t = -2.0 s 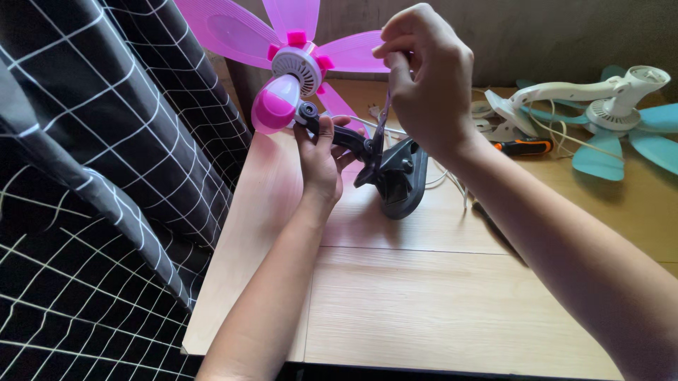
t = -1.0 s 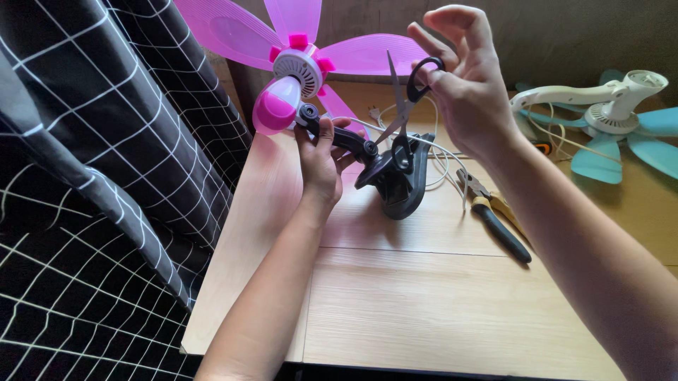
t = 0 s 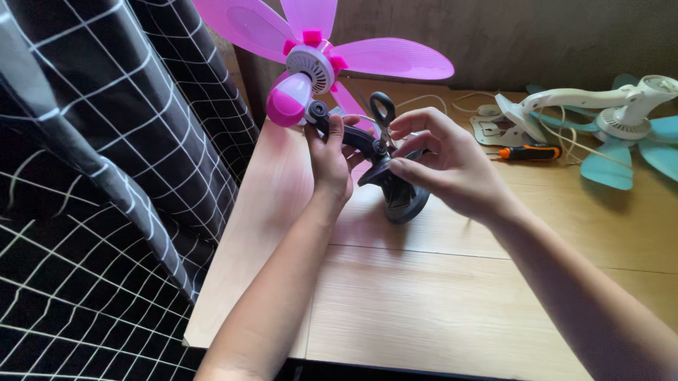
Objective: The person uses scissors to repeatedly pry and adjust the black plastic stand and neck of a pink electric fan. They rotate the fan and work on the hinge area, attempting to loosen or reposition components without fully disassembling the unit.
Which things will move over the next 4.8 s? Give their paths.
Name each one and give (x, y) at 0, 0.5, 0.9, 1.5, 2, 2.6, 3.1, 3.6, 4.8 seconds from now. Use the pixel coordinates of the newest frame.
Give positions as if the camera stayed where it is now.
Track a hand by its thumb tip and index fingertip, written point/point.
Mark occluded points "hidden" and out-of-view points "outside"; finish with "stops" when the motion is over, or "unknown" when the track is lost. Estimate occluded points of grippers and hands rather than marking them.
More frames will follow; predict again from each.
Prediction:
black-handled scissors: (386, 135) (409, 129) (419, 126) (422, 125) (422, 131) (407, 114) (422, 125) (425, 135) (429, 130)
right hand: (393, 165)/(394, 127) (406, 110)/(404, 127) (456, 102)/(449, 88) (449, 92)/(477, 39) (446, 112)/(456, 99) (418, 74)/(423, 57) (454, 116)/(443, 108) (478, 149)/(486, 153) (474, 136)/(469, 109)

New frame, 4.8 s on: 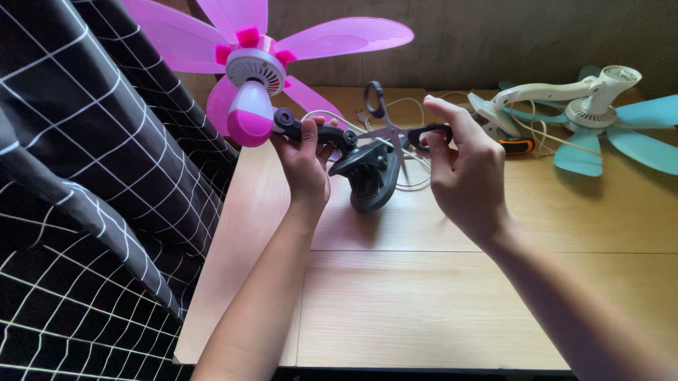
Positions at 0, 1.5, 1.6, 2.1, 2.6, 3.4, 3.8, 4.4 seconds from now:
pink clip fan with black stand: (269, 95) (276, 97) (279, 96) (273, 96) (277, 91) (295, 86) (332, 80) (467, 157)
black-handled scissors: (391, 131) (371, 138) (370, 137) (373, 136) (372, 144) (437, 180) (459, 186) (459, 186)
left hand: (308, 121)/(291, 115) (314, 124)/(301, 120) (314, 123)/(303, 120) (308, 122)/(297, 119) (309, 121)/(299, 116) (317, 123)/(309, 113) (350, 133)/(336, 119) (424, 191)/(430, 156)
right hand: (433, 133)/(425, 108) (397, 116)/(401, 114) (400, 119)/(401, 114) (421, 117)/(415, 110) (424, 161)/(418, 159) (472, 200)/(472, 209) (422, 191)/(408, 184) (409, 166)/(384, 156)

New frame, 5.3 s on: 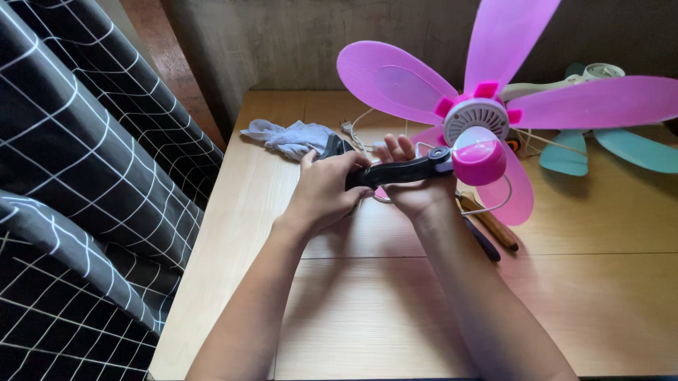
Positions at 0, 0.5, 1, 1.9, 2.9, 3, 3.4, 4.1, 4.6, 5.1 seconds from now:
pink clip fan with black stand: (458, 142) (457, 138) (445, 105) (343, 85) (362, 86) (369, 88) (328, 79) (307, 72) (309, 72) (327, 71)
black-handled scissors: (441, 192) (441, 192) (441, 192) (441, 192) (441, 192) (441, 192) (441, 192) (422, 205) (415, 208) (358, 172)
left hand: (371, 190)/(367, 166) (371, 186)/(370, 164) (378, 181)/(380, 153) (327, 139)/(338, 130) (342, 162)/(342, 124) (345, 166)/(342, 125) (328, 146)/(325, 130) (307, 135)/(300, 114) (309, 133)/(303, 110) (318, 139)/(313, 110)
right hand: (433, 147)/(400, 139) (442, 134)/(429, 152) (441, 111)/(420, 125) (351, 140)/(344, 124) (334, 145)/(343, 119) (331, 146)/(345, 123) (355, 165)/(355, 164) (438, 218)/(427, 196) (418, 220)/(416, 205) (356, 177)/(349, 169)

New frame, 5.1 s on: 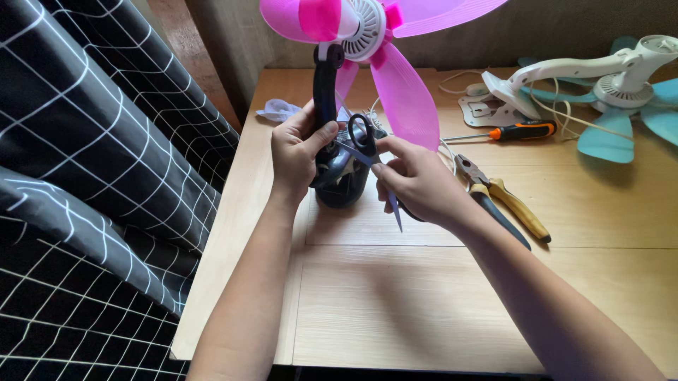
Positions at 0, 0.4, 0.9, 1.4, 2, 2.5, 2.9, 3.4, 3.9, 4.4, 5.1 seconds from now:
pink clip fan with black stand: (346, 53) (345, 54) (346, 54) (347, 55) (346, 53) (344, 53) (345, 54) (345, 55) (349, 56) (356, 58) (361, 59)
black-handled scissors: (374, 162) (369, 163) (369, 164) (362, 163) (368, 164) (365, 166) (366, 165) (350, 167) (357, 163) (367, 174) (360, 169)
right hand: (373, 167)/(366, 158) (371, 166)/(361, 157) (371, 168)/(361, 160) (367, 174)/(353, 153) (371, 171)/(361, 170) (368, 169)/(357, 176) (370, 168)/(360, 177) (369, 176)/(348, 157) (370, 170)/(362, 164) (373, 149)/(353, 161) (367, 188)/(358, 161)

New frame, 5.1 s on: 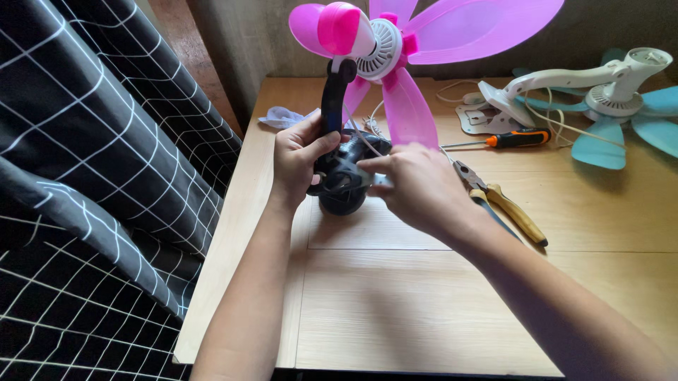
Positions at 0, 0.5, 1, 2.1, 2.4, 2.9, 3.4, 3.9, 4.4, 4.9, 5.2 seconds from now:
pink clip fan with black stand: (360, 69) (341, 76) (348, 76) (365, 85) (364, 86) (366, 83) stops
black-handled scissors: (362, 175) (360, 172) (375, 176) (370, 193) (398, 169) (480, 117) (402, 164) (389, 207) (395, 216) (392, 192) (392, 192)
left hand: (338, 136)/(340, 111) (342, 142)/(335, 107) (348, 149)/(342, 112) (362, 132)/(356, 115) (361, 133)/(359, 115) (361, 131)/(362, 109) (357, 136)/(357, 117) (358, 133)/(352, 119) stops
right hand: (367, 194)/(357, 167) (377, 179)/(361, 168) (381, 188)/(376, 179) (398, 208)/(367, 176) (417, 186)/(402, 176) (456, 137)/(448, 118) (402, 181)/(392, 167) (394, 214)/(384, 207) (399, 213)/(391, 212) (398, 198)/(388, 191) (396, 197)/(387, 191)

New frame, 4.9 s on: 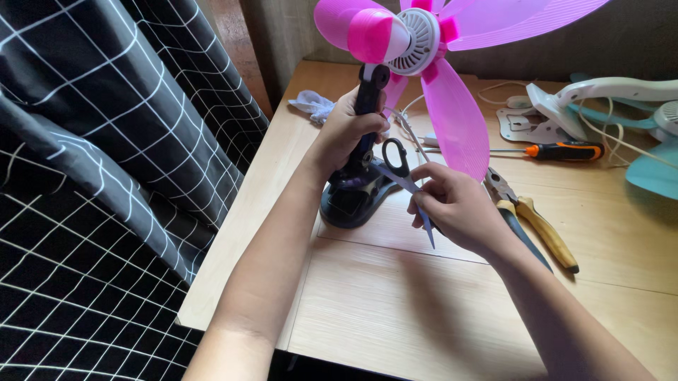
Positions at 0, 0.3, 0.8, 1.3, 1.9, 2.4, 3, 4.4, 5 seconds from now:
pink clip fan with black stand: (395, 67) (395, 66) (393, 66) (392, 67) (394, 69) (402, 99) (409, 120) stops
black-handled scissors: (411, 187) (411, 187) (411, 186) (411, 186) (402, 184) (386, 179) (394, 173) (378, 150) (331, 156)
left hand: (386, 122)/(379, 110) (387, 123)/(380, 111) (387, 122)/(380, 111) (387, 122)/(379, 110) (386, 119)/(386, 103) (380, 114)/(391, 108) (369, 131)/(375, 125) (334, 181)/(339, 135) (370, 172)/(374, 157)
right hand: (417, 194)/(408, 186) (415, 193)/(407, 186) (414, 193)/(404, 184) (412, 192)/(403, 184) (407, 193)/(397, 183) (414, 198)/(393, 180) (413, 193)/(399, 175) (407, 165)/(387, 155) (358, 187)/(342, 179)

